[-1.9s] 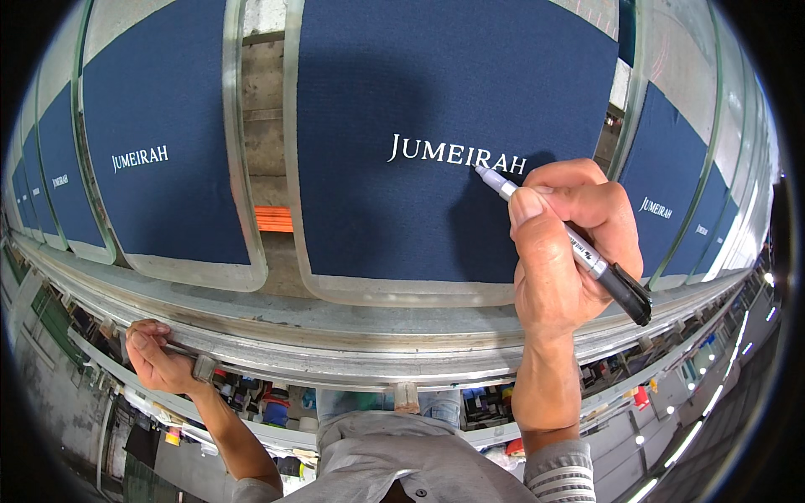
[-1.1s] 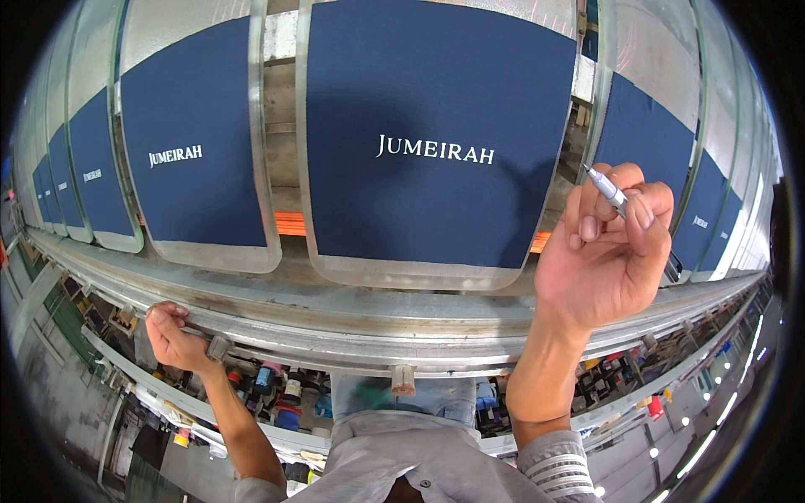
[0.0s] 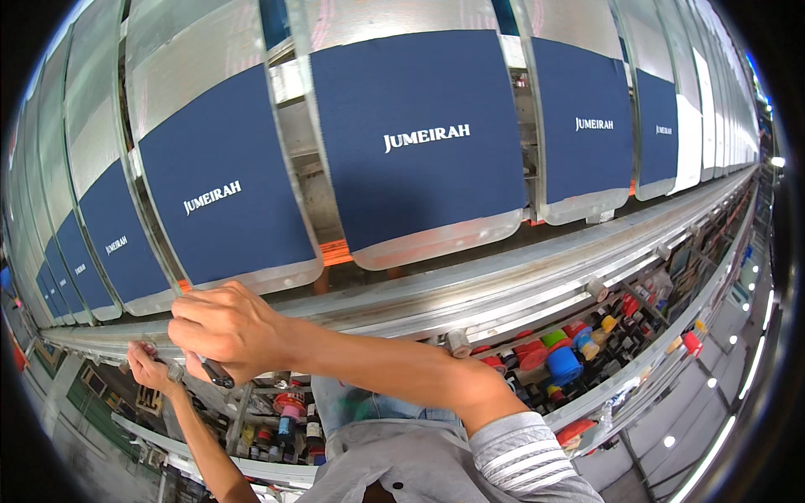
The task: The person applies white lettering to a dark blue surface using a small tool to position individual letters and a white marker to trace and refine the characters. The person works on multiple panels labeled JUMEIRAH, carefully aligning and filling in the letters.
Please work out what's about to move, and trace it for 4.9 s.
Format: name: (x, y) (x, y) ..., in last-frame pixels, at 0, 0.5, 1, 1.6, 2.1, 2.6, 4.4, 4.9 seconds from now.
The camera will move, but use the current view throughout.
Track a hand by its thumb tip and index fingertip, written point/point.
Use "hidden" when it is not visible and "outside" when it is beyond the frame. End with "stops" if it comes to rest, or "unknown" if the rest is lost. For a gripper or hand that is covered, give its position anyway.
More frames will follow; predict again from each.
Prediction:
black and silver marker pen: (209, 365) (197, 367) (368, 246) (484, 223) (478, 215) stops
left hand: (130, 344)/(144, 344) (128, 342)/(146, 346) (132, 335)/(148, 345) (145, 334)/(151, 342) stops
right hand: (202, 348)/(207, 340) (194, 350)/(198, 340) (323, 216)/(341, 205) (470, 179)/(484, 194) (468, 174)/(475, 183) stops

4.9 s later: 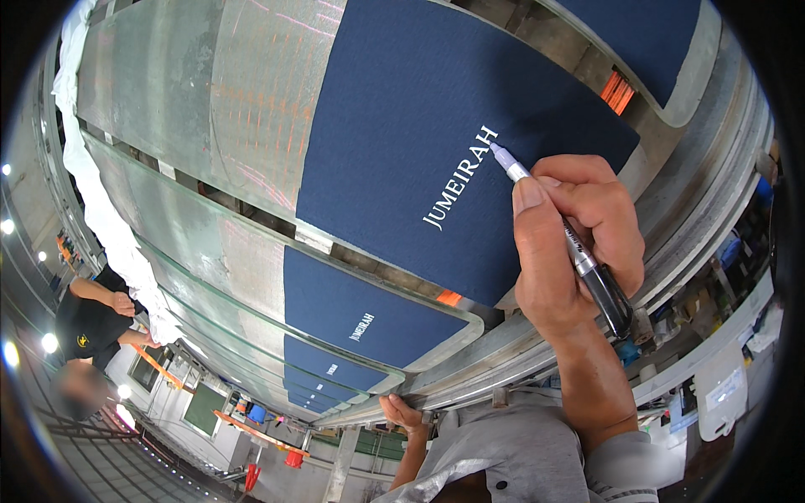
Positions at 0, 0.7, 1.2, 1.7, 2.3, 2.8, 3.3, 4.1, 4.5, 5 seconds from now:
black and silver marker pen: (569, 239) (570, 238) (582, 270) (647, 324) hidden hidden hidden hidden hidden hidden
left hand: (390, 395)/(399, 400) (391, 395)/(398, 398) (390, 390)/(397, 389) (404, 408)/(417, 401) (425, 388)/(414, 380) stops
right hand: (527, 191)/(546, 199) (531, 191)/(549, 198) (521, 240)/(548, 244) (605, 321)/(637, 311) unknown

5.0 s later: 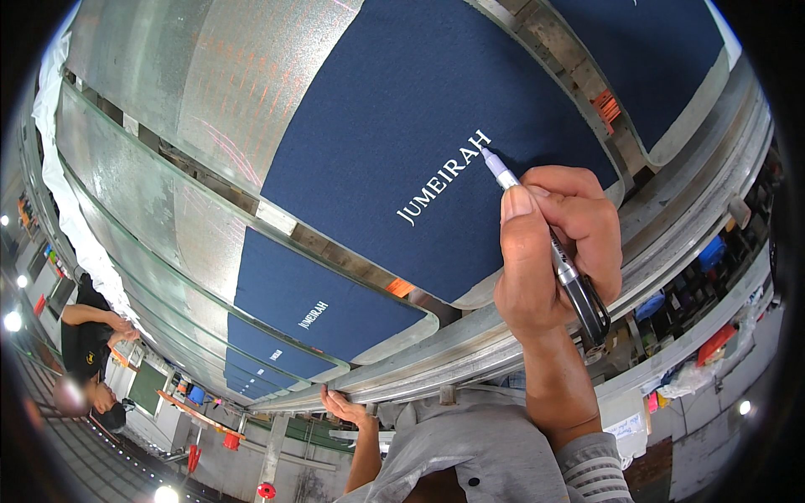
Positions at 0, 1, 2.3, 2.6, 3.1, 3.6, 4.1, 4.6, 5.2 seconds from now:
black and silver marker pen: (553, 245) (627, 313) (532, 410) (401, 377) (325, 415) stops
left hand: (330, 392)/(324, 386) (331, 398)/(331, 385) (364, 437)/(363, 431) unknown
right hand: (517, 199)/(538, 202) (580, 291)/(610, 286) (520, 399)/(519, 395) (384, 408)/(394, 408) (321, 412)/(325, 408) stops

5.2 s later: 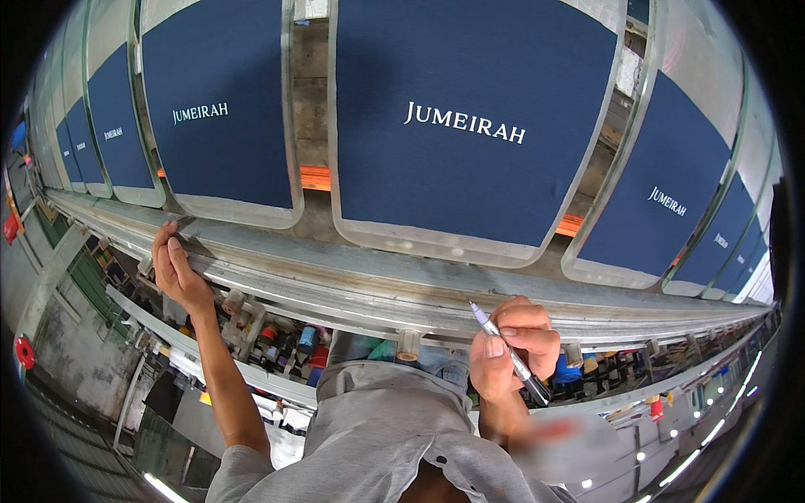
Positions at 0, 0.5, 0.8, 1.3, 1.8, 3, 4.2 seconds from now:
black and silver marker pen: (509, 353) (570, 251) (555, 215) (543, 207) stops
right hand: (491, 344)/(514, 335) (544, 226)/(571, 225) (519, 172)/(546, 180) (511, 164)/(528, 170) (509, 163)/(526, 167) (504, 163)/(527, 169) (503, 169)/(524, 172)

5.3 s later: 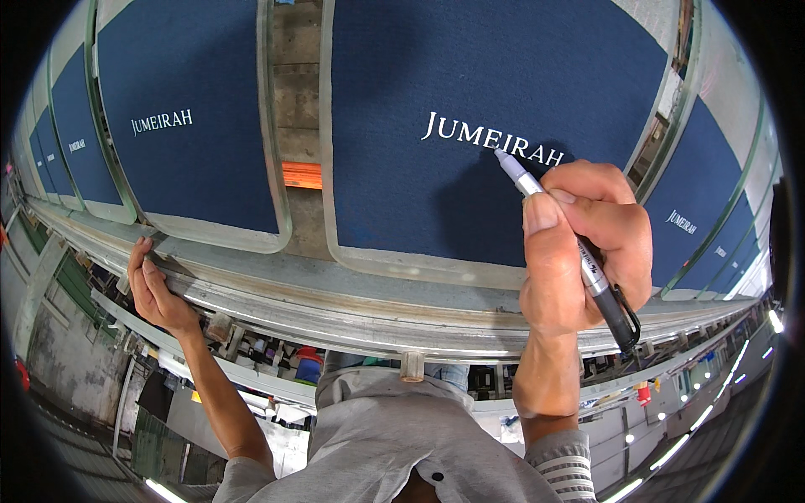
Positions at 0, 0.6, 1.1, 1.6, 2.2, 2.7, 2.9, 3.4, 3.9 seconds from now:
black and silver marker pen: (576, 248) (588, 262) (586, 260) (608, 245) (634, 248) (636, 253) (636, 254) (634, 258) (448, 391)
right hand: (540, 201)/(564, 207) (544, 218)/(581, 226) (543, 217)/(579, 221) (583, 216)/(603, 223) (636, 232)/(632, 236) (637, 236)/(634, 236) (636, 241)/(635, 237) (635, 245)/(633, 238) (443, 374)/(471, 371)

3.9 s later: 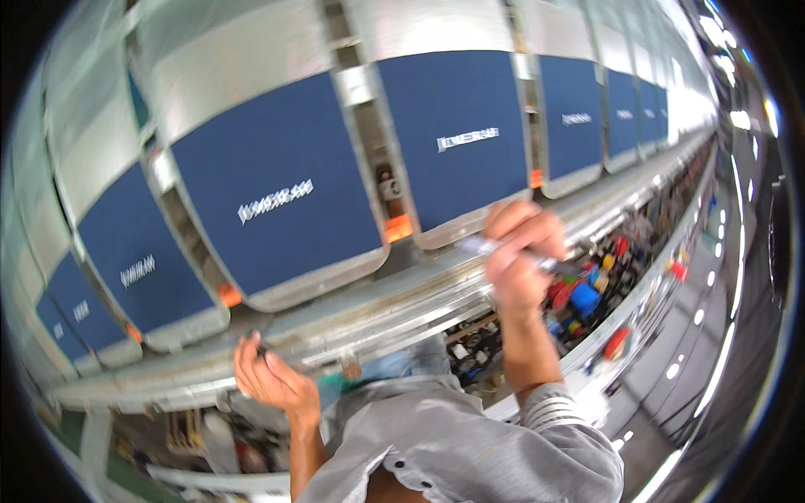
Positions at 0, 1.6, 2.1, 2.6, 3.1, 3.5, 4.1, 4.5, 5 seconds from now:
black and silver marker pen: (516, 255) (339, 269) (340, 263) (340, 261) (340, 261) (340, 262) (344, 263) (353, 269) (356, 267)
left hand: (271, 353)/(272, 350) (176, 381)/(173, 381) stops
right hand: (507, 245)/(517, 240) (336, 238)/(339, 247) (336, 232)/(340, 243) (335, 230)/(340, 242) (333, 230)/(340, 242) (334, 233)/(340, 242) (340, 237)/(345, 245) (347, 240)/(363, 252) (355, 237)/(362, 246)

